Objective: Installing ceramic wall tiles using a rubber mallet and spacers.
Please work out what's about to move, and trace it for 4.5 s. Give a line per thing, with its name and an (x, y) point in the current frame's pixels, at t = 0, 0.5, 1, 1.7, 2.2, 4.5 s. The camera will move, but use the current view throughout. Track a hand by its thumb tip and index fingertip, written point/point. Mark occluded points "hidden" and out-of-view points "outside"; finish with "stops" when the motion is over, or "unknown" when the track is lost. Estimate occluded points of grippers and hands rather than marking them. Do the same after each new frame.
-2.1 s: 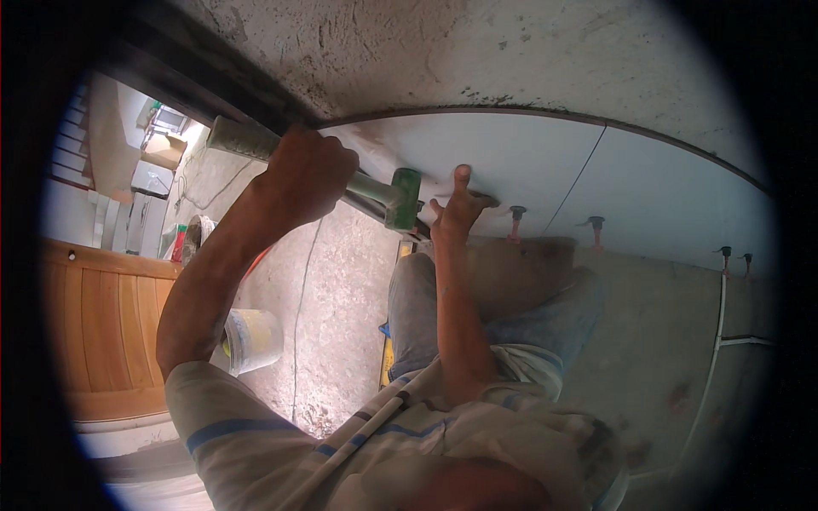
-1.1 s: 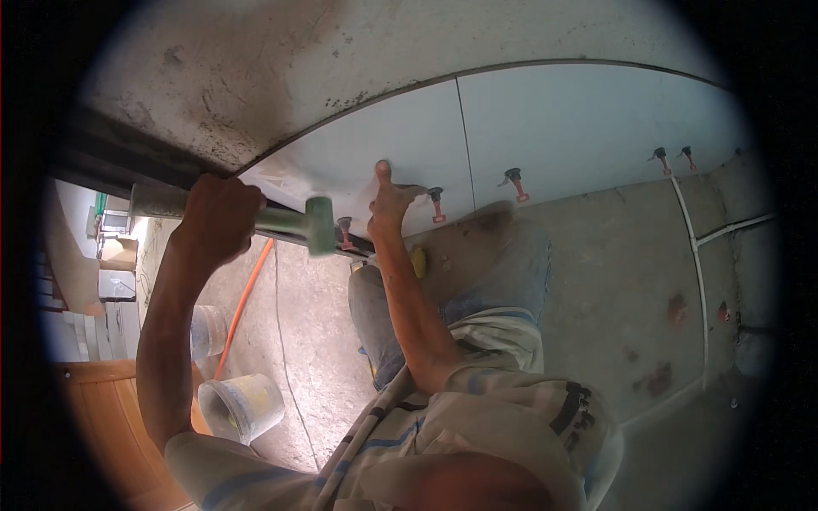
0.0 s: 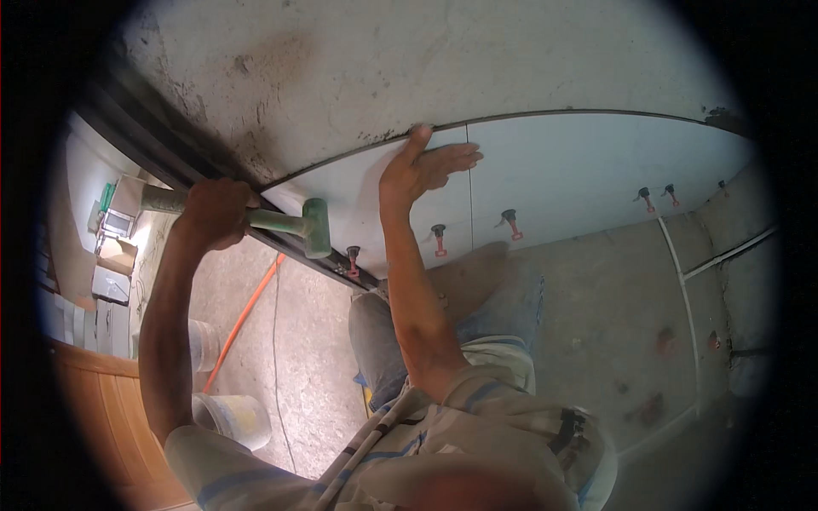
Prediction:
green rubber mallet: (268, 220) (267, 211) (260, 220) (268, 213) (272, 211) (315, 217)
left hand: (239, 228)/(250, 210) (242, 217)/(250, 200) (238, 223)/(249, 210) (243, 222)/(254, 203) (243, 222)/(253, 201) (290, 227)/(296, 210)
right hand: (422, 130)/(471, 149) (378, 175)/(388, 200) (380, 175)/(375, 192) (377, 175)/(384, 194) (416, 146)/(469, 172) (462, 192)/(454, 147)

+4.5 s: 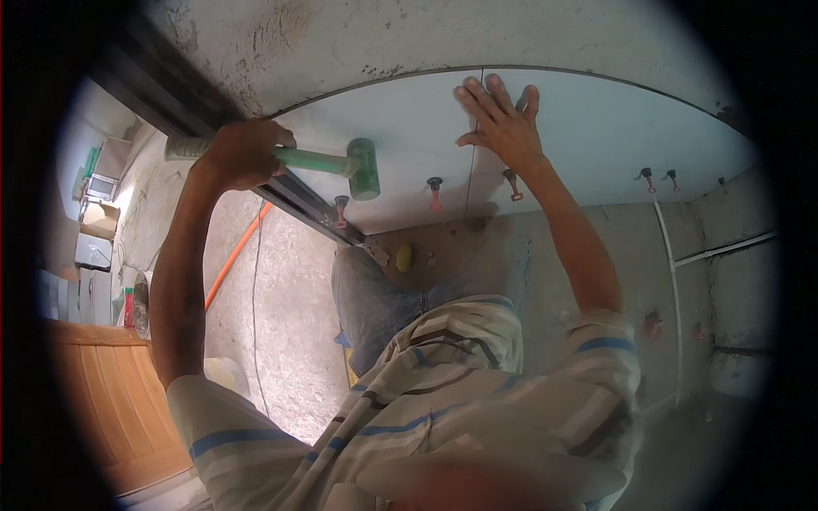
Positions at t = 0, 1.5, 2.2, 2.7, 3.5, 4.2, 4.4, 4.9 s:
green rubber mallet: (304, 158) (310, 223) (296, 200) (300, 252) (293, 190) (308, 150) (319, 145) (330, 146)
left hand: (276, 168)/(284, 151) (288, 245)/(277, 235) (278, 222)/(253, 221) (285, 270)/(269, 271) (274, 206)/(253, 206) (301, 162)/(266, 139) (310, 157)/(276, 137) (323, 151)/(291, 133)
right hand: (464, 145)/(461, 96) (407, 109)/(471, 97) (436, 101)/(492, 109) (446, 202)/(470, 193) (401, 124)/(467, 124) (384, 152)/(468, 142) (385, 153)/(469, 142) (395, 150)/(471, 141)

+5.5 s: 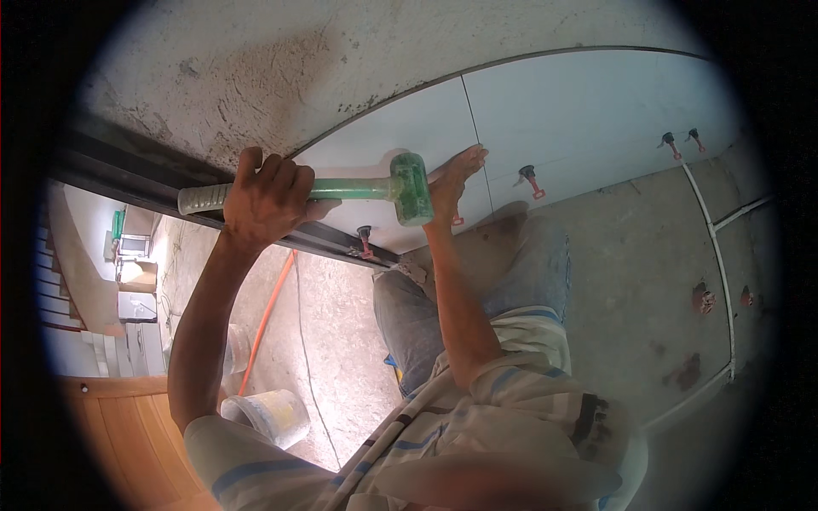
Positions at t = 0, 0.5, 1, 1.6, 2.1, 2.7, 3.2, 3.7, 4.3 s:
green rubber mallet: (335, 188) (301, 195) (291, 206) (333, 219) (313, 288) (377, 341) (302, 254) (374, 317) (434, 307)
left hand: (328, 196)/(293, 184) (295, 208)/(258, 204) (285, 216)/(246, 221) (330, 226)/(302, 210) (310, 303)/(285, 311) (380, 349)/(364, 361) (304, 258)/(273, 254) (379, 327)/(370, 332) (420, 278)/(405, 267)
right hand: (406, 167)/(478, 147) (407, 148)/(478, 131) (421, 148)/(464, 112) (488, 176)/(476, 138) (440, 187)/(425, 160) (394, 218)/(358, 197) (399, 212)/(369, 180) (368, 183)/(383, 129) (470, 150)/(480, 98)

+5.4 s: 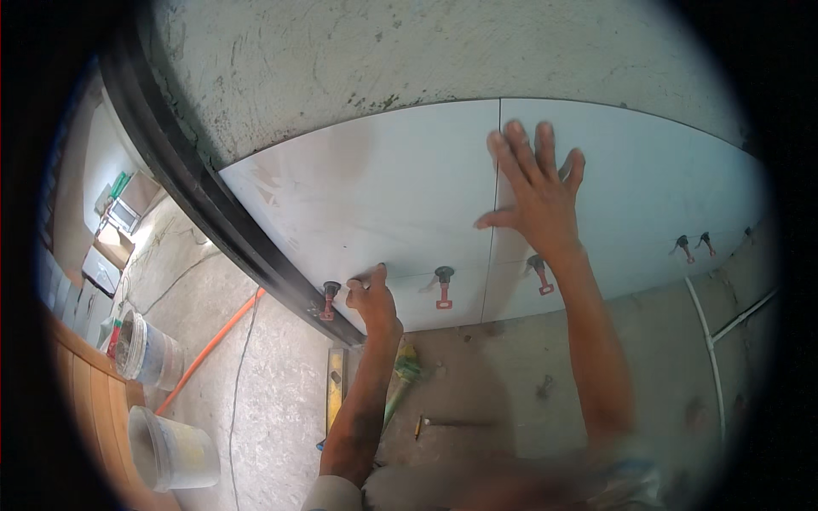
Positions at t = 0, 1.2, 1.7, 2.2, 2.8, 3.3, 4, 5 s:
small white tile shim: hidden hidden (375, 358) (376, 391) (427, 375) (466, 329) (471, 326) (476, 325)
left hand: (381, 271)/(368, 275) (392, 325)/(365, 297) (389, 347)/(385, 345) (386, 380)/(382, 375) (392, 454)/(387, 441) (395, 463)/(389, 444) (401, 461)/(393, 447) (403, 465)/(394, 446)
right hand: (491, 225)/(493, 143) (500, 121)/(505, 92) unknown

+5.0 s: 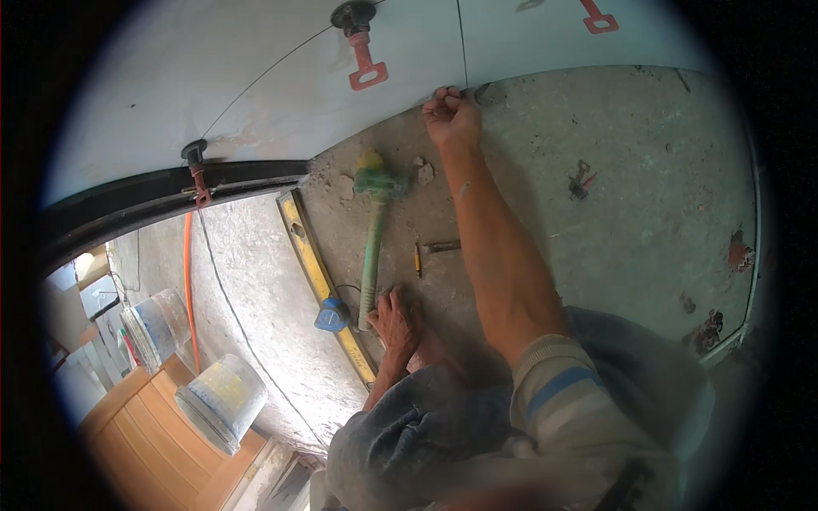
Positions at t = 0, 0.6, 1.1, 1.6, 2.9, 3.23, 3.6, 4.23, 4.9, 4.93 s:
dark metal chisel: (450, 245) (450, 245) (450, 245) (467, 244) (436, 158) (434, 155) (431, 150) stops
left hand: (416, 307)/(399, 286) (417, 307)/(401, 287) (400, 286)/(390, 274) (450, 261)/(448, 249) (446, 178)/(457, 186) (444, 182)/(451, 183) (444, 184)/(450, 181) (451, 176)/(456, 178) (450, 175)/(449, 179) (449, 176)/(448, 180)
right hand: (447, 98)/(457, 85) (466, 96)/(465, 87) (469, 96)/(472, 91) (455, 118)/(445, 109) (429, 138)/(433, 147) (431, 142)/(435, 147) (431, 148)/(444, 153) (429, 142)/(443, 142) stops

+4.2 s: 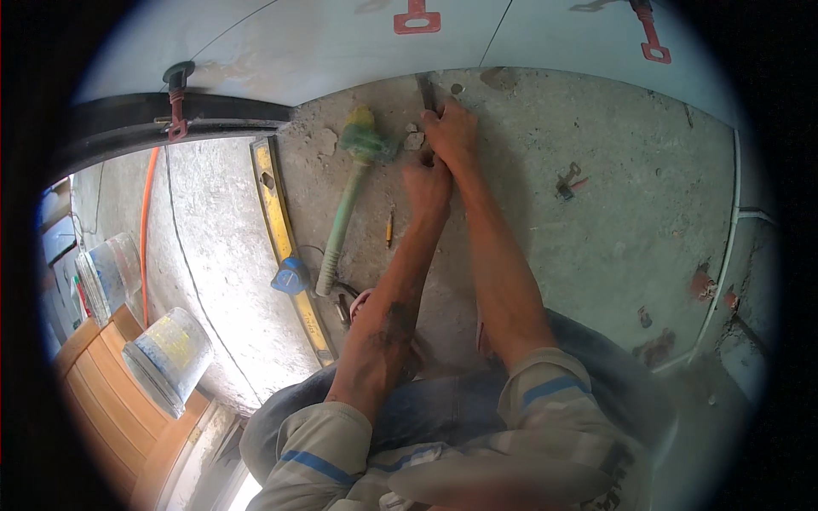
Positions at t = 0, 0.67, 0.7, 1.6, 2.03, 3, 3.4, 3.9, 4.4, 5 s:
right hand: (425, 111)/(439, 114) (423, 115)/(437, 114) (423, 117)/(437, 115) (426, 136)/(442, 132) (426, 137)/(443, 133) (434, 46)/(490, 42) (436, 66)/(473, 56) (444, 87)/(451, 82) (437, 79)/(444, 78) (440, 76)/(447, 81)

